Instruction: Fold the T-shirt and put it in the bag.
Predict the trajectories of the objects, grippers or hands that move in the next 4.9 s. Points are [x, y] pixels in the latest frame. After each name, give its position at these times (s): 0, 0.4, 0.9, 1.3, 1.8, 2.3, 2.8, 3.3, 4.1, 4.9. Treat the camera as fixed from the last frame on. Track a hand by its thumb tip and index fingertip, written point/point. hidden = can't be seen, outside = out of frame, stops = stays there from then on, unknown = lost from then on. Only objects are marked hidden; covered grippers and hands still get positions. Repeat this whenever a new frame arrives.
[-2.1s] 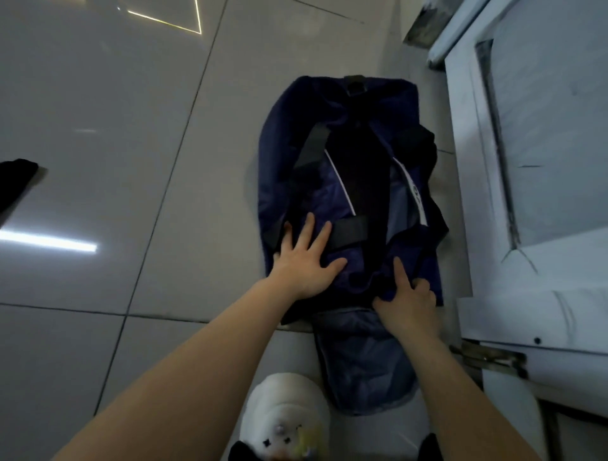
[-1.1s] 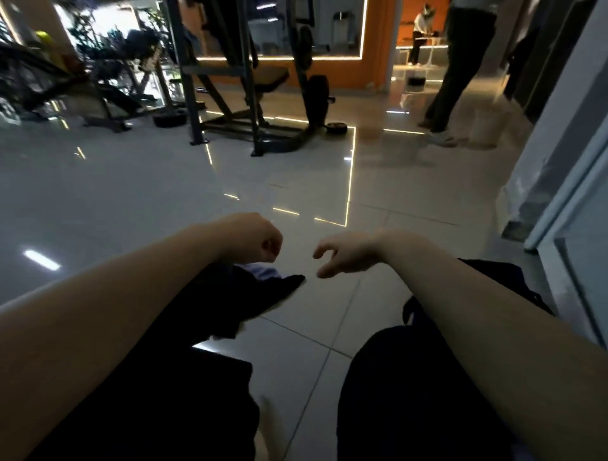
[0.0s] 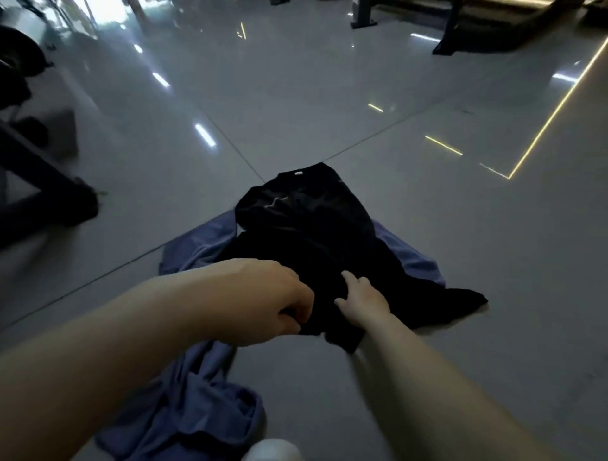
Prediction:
black T-shirt with grey chest stripes: [312, 233] [307, 236] [340, 256] [416, 331] [564, 374] [573, 366] outside outside [546, 394] outside
left hand: [304, 324]/[307, 323] [288, 332]/[308, 312] [329, 277]/[316, 211] [446, 307]/[484, 301] outside outside outside outside unknown
right hand: [336, 298]/[342, 269] [328, 278]/[329, 277] [387, 228]/[372, 222] outside unknown

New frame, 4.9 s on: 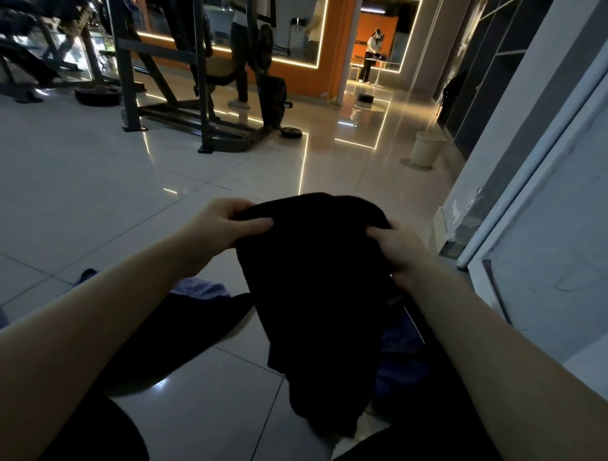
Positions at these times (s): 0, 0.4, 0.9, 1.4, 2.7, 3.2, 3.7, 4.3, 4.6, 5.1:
black T-shirt with grey chest stripes: [318, 299] [290, 324] [259, 315] [283, 301] [309, 294] [278, 340] [289, 314] [279, 305] [260, 276] [248, 292]
left hand: [265, 224]/[271, 221] [275, 211]/[273, 209] [277, 214]/[277, 214] [256, 215]/[263, 214] [267, 211]/[269, 213] [294, 212]/[293, 211] [293, 201]/[304, 198] [297, 190]/[296, 184] [254, 156]/[254, 151] [195, 182]/[196, 182]
right hand: [362, 229]/[357, 224] [296, 235]/[306, 222] [297, 203]/[294, 214] [353, 208]/[350, 205] [383, 192]/[377, 200] [280, 247]/[290, 241] [308, 205]/[299, 202] [289, 230]/[287, 229] [304, 247]/[307, 255] [355, 239]/[348, 237]

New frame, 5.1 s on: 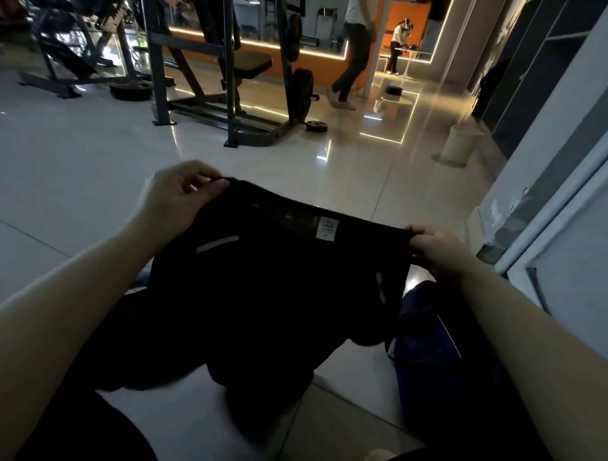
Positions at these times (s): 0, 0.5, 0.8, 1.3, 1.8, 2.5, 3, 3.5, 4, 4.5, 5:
black T-shirt with grey chest stripes: [280, 299] [296, 318] [293, 313] [310, 313] [316, 304] [370, 398] hidden [270, 415] [290, 395] [283, 411] [290, 404]
left hand: [227, 179]/[229, 180] [204, 220]/[220, 223] [212, 202]/[215, 198] [204, 193]/[196, 210] [207, 179]/[205, 185] [189, 134]/[168, 139] [139, 67]/[72, 78] [217, 298]/[199, 306] [272, 326]/[268, 315] [288, 359]/[278, 338] [289, 358]/[278, 336]
right hand: [396, 244]/[390, 243] [432, 247]/[416, 238] [418, 235]/[409, 236] [425, 208]/[437, 236] [444, 195]/[471, 228] [580, 122]/[599, 195] outside [332, 299]/[360, 316] [343, 309]/[345, 307] [362, 334]/[366, 334] [384, 322]/[385, 311]

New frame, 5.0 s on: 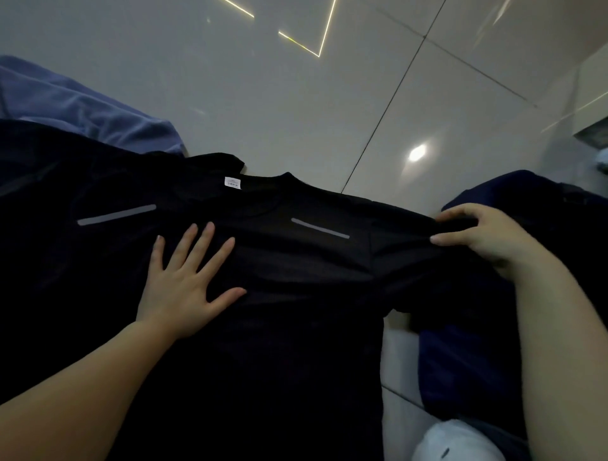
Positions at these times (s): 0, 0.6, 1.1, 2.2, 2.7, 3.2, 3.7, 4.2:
black T-shirt with grey chest stripes: [242, 342] [230, 346] [228, 351] [193, 340] [178, 342] [173, 342] [134, 345] [201, 336]
left hand: [241, 284]/[229, 239] [245, 288]/[229, 237] [244, 290]/[231, 239] outside outside outside outside [103, 231]/[107, 214]
right hand: [430, 245]/[433, 223] [268, 227]/[270, 207] [304, 251]/[332, 222] [187, 266]/[203, 231] [186, 263]/[206, 227] [186, 262]/[207, 228] [187, 263]/[208, 229] [207, 254]/[214, 222]

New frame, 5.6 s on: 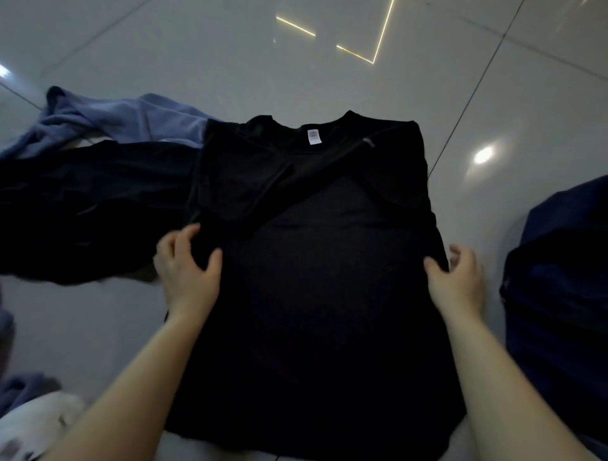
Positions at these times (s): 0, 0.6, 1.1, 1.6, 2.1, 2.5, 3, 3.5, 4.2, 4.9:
black T-shirt with grey chest stripes: [315, 276] [306, 338] [291, 386] [297, 429] [305, 397] [308, 388] [307, 382] [309, 393] [315, 312] [321, 345]
left hand: [214, 254]/[193, 230] [190, 454]/[193, 428] outside outside outside outside outside [234, 345]/[230, 332] [242, 178]/[211, 174] [217, 198]/[212, 179]
right hand: [426, 259]/[448, 248] outside outside outside outside outside outside [391, 360]/[392, 375] [422, 221]/[424, 222] [456, 223]/[466, 205]

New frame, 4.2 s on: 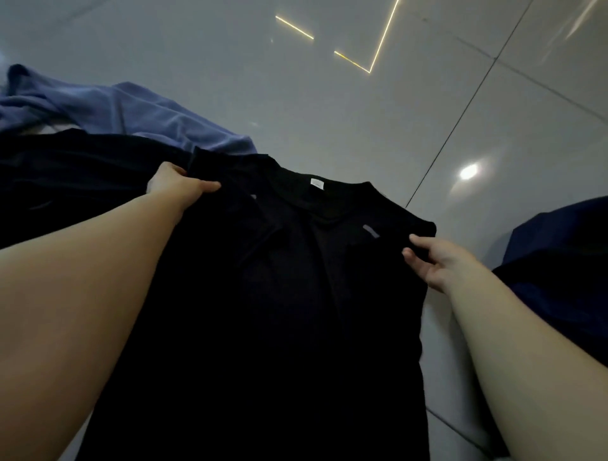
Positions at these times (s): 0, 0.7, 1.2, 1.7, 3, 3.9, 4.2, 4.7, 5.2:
black T-shirt with grey chest stripes: [285, 333] [279, 389] [290, 430] [256, 433] outside outside outside [156, 429] [149, 427]
left hand: [219, 183]/[186, 175] [182, 206]/[175, 186] [195, 366]/[199, 347] [150, 307]/[147, 294] outside/[180, 425] [106, 326]/[112, 306] [157, 313]/[149, 281] [125, 277]/[139, 253] [126, 247]/[142, 233]
right hand: [404, 241]/[406, 243] [438, 250]/[449, 234] [393, 396]/[402, 374] [435, 358]/[430, 348] [330, 458]/[341, 420] [306, 421]/[330, 376] [220, 368]/[241, 323] [202, 368]/[222, 318] [217, 355]/[245, 308]

